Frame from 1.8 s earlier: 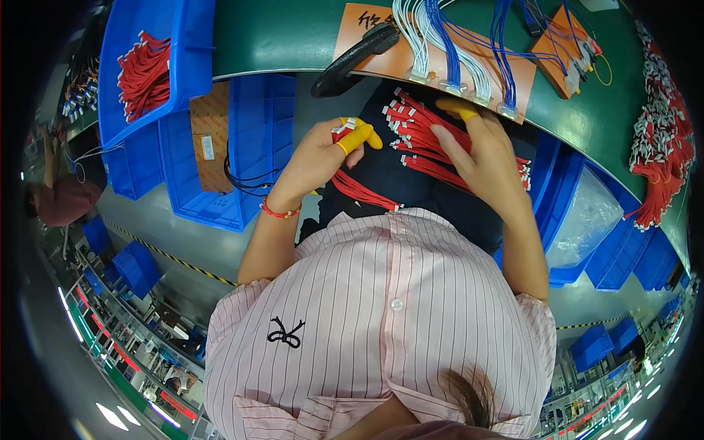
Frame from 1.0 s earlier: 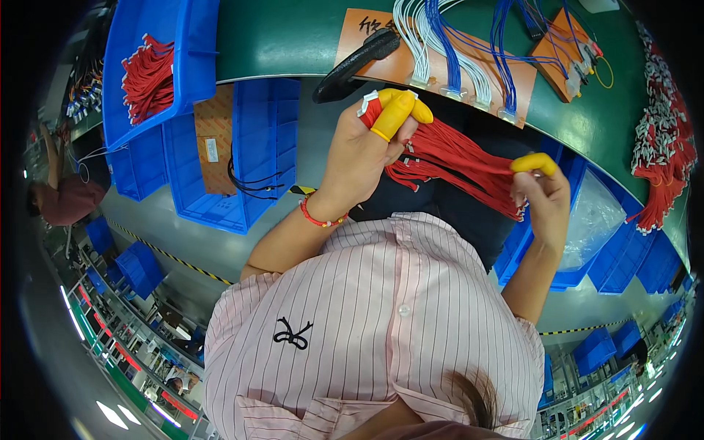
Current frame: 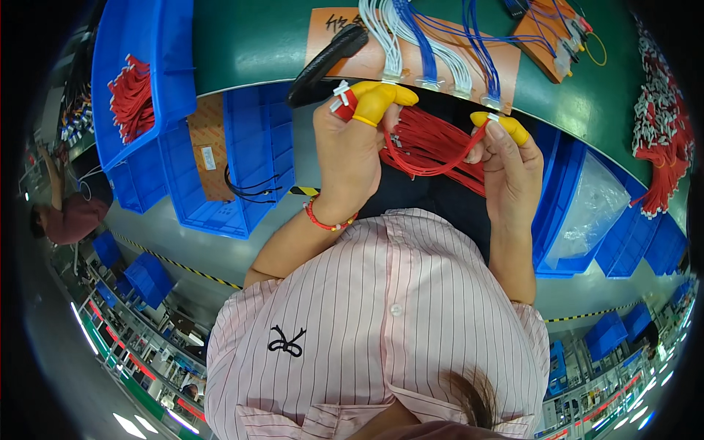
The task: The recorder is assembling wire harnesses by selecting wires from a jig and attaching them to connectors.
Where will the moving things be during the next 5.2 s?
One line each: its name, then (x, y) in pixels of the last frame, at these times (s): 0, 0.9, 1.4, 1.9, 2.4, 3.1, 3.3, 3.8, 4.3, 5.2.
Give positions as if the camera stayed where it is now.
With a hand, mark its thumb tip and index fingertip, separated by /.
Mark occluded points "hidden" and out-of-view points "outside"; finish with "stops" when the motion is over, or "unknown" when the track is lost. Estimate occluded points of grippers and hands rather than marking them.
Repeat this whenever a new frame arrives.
small bunch of red wire harnesses: (357, 126) (348, 153) (374, 145) (374, 135) (373, 149) (369, 150) (367, 152) (377, 137) (377, 156) (368, 176)
left hand: (380, 92)/(400, 94) (361, 97)/(398, 101) (388, 93)/(415, 100) (385, 89)/(413, 103) (381, 92)/(412, 104) (380, 96)/(410, 107) (378, 97)/(407, 105) (380, 86)/(414, 95) (379, 91)/(405, 117) (379, 133)/(390, 119)
right hand: (497, 127)/(482, 115) (504, 114)/(482, 106) (430, 123)/(435, 114) (495, 118)/(471, 113) (495, 120)/(473, 112) (495, 121)/(475, 114) (496, 119)/(477, 114) (500, 116)/(476, 109) (489, 120)/(463, 118) (437, 128)/(444, 121)

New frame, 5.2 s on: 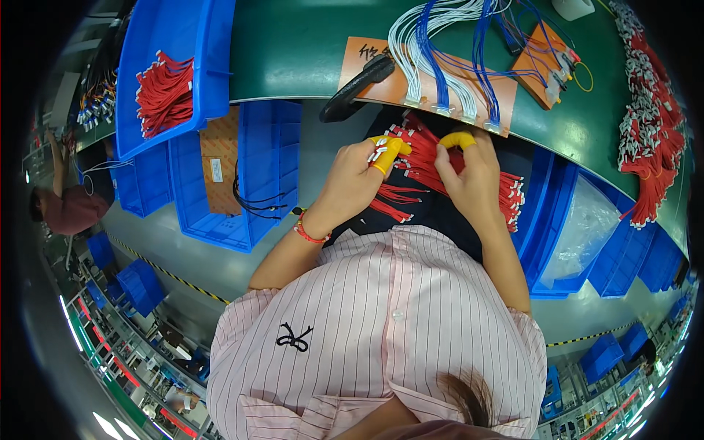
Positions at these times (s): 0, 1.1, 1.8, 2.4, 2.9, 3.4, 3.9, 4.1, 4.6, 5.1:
small bunch of red wire harnesses: (380, 192) (386, 162) (384, 174) (381, 188) (381, 191) (390, 178) (390, 179) (379, 199) (379, 196) (398, 191)
red wire harness with white connectors: hidden (412, 168) (439, 166) (433, 189) (441, 194) (443, 192) (435, 205) hidden hidden hidden
left hand: (392, 154)/(401, 142) (401, 113)/(415, 131) (395, 116)/(418, 123) (393, 133)/(416, 147) (392, 138)/(417, 147) (401, 112)/(429, 128) (399, 129)/(421, 152) (379, 136)/(400, 161) (398, 146)/(411, 144) (422, 151)/(435, 134)
right hand: (442, 151)/(448, 145) (413, 192)/(414, 176) (482, 176)/(476, 167) (489, 148)/(464, 145) (500, 136)/(468, 139) (494, 150)/(469, 146) (468, 180)/(455, 169) (454, 156)/(458, 139) (449, 148)/(456, 139) (437, 165)/(448, 156)

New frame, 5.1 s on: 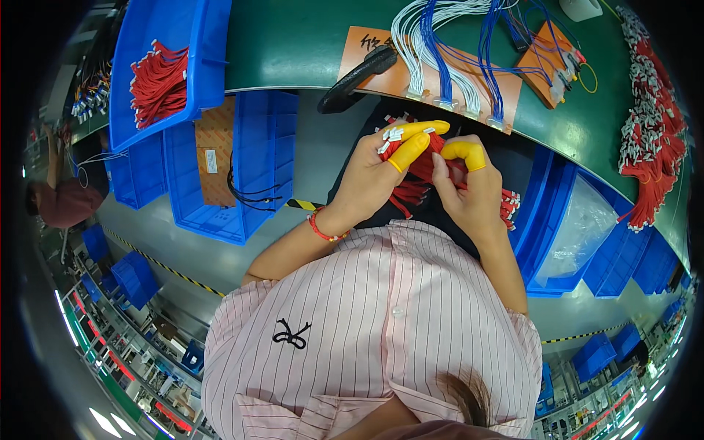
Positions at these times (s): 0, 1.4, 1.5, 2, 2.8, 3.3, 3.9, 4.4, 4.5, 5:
small bunch of red wire harnesses: (396, 185) (387, 160) (388, 160) (387, 161) (372, 174) (395, 166) (397, 209) (391, 172) (391, 170) (388, 163)
red wire harness with white connectors: (442, 148) (451, 174) (438, 182) (442, 181) (438, 188) (445, 187) hidden hidden hidden hidden
red wire harness with white connectors: hidden hidden hidden hidden hidden hidden (463, 148) (458, 165) (463, 165) (436, 175)
left hand: (422, 145)/(436, 128) (405, 114)/(420, 113) (405, 112)/(419, 113) (396, 105)/(421, 112) (370, 113)/(403, 120) (409, 101)/(435, 115) (409, 158)/(424, 174) (405, 115)/(423, 123) (406, 113)/(421, 119) (405, 112)/(417, 116)
right hand: (436, 160)/(448, 151) (509, 183)/(505, 170) (490, 172)/(480, 159) (496, 142)/(481, 135) (503, 136)/(484, 132) (446, 139)/(455, 128) (457, 152)/(459, 136) (500, 179)/(493, 165) (529, 178)/(519, 163) (489, 153)/(475, 142)

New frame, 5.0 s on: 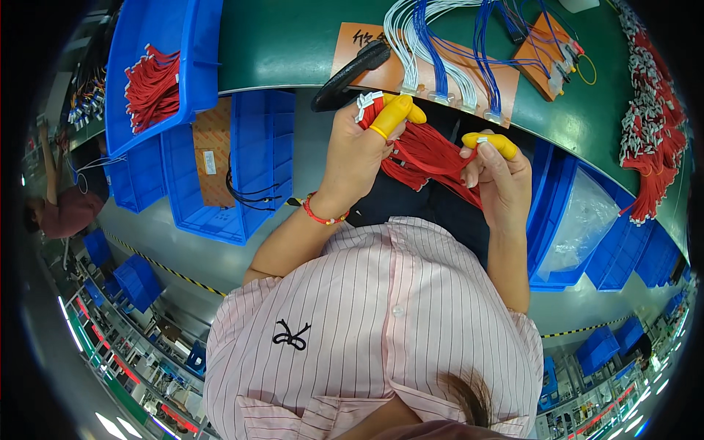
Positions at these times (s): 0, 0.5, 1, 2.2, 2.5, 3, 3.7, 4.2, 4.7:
small bunch of red wire harnesses: (385, 159) (378, 167) (366, 172) (411, 232) (397, 185) (389, 162) (347, 178) (284, 249) (300, 247)
red wire harness with white connectors: (435, 170) (435, 170) (433, 176) (446, 262) hidden hidden hidden hidden hidden
red wire harness with white connectors: hidden hidden hidden (464, 164) (447, 166) (437, 159) (440, 162) (440, 162) (436, 173)
left hand: (401, 108)/(413, 111) (388, 106)/(414, 108) (374, 123)/(401, 120) (419, 179)/(420, 210) (409, 134)/(425, 137) (402, 106)/(416, 113) (343, 136)/(357, 118) outside/(191, 424) outside/(226, 423)
right hand: (488, 148)/(473, 136) (498, 133)/(486, 126) (501, 132)/(487, 125) (445, 147)/(454, 139) (432, 157)/(436, 141) (465, 174)/(461, 162) (486, 174)/(483, 159) (492, 181)/(493, 167) (461, 201)/(466, 194)

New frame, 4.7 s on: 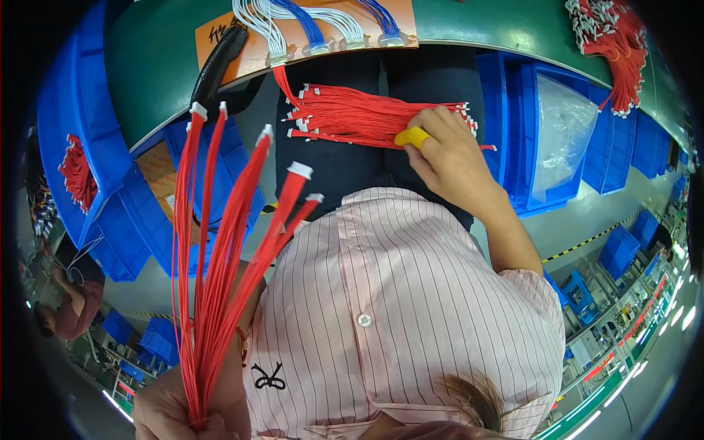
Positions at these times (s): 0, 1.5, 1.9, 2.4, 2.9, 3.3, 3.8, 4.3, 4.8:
small bunch of red wire harnesses: (220, 275) (284, 282) (273, 268) (245, 172) (269, 114) (272, 109) (306, 172) (306, 169) (301, 158)
red wire harness with white connectors: (352, 132) (333, 136) (334, 135) (337, 139) (335, 146) (348, 134) (333, 244) hidden hidden
red wire harness with white connectors: hidden hidden hidden hidden hidden hidden (389, 117) (354, 118) (350, 126)
left hand: outside outside (211, 425)/(215, 425) (261, 155)/(279, 148) (281, 88)/(319, 82) (286, 69)/(321, 75) (321, 129)/(348, 153) (295, 105)/(323, 96) (288, 89)/(320, 83)
right hand: (411, 150)/(414, 140) (401, 70)/(378, 70) (403, 62)/(381, 70) (407, 60)/(385, 71) (416, 56)/(384, 64) (348, 145)/(357, 130) (380, 117)/(382, 112) (354, 123)/(361, 114) (364, 121)/(359, 116)

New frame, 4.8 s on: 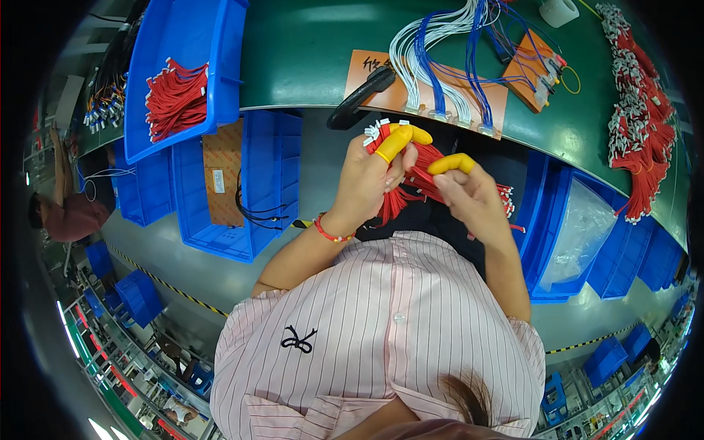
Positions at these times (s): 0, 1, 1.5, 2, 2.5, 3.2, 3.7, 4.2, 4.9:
small bunch of red wire harnesses: (389, 187) (339, 169) (334, 176) (327, 157) (385, 135) (383, 197) (379, 180) (373, 144) (375, 135)
red wire harness with white connectors: (431, 178) (434, 185) (436, 190) (438, 193) (444, 186) hidden hidden hidden hidden
red wire harness with white connectors: hidden (449, 208) (449, 208) (449, 208) (442, 208) (463, 195) (446, 171) (439, 176) (452, 186)
left hand: (402, 133)/(423, 138) (364, 140)/(385, 134) (354, 138)/(376, 139) (361, 147)/(373, 154) (408, 118)/(431, 127) (414, 170)/(427, 161) (403, 137)/(420, 144) (405, 124)/(418, 129) (403, 121)/(417, 124)
right hand: (441, 179)/(437, 173) (487, 141)/(465, 142) (492, 141)/(470, 147) (496, 140)/(472, 140) (425, 211)/(431, 200) (455, 174)/(454, 173) (455, 165)/(445, 167) (489, 165)/(471, 154) (514, 160)/(483, 146)

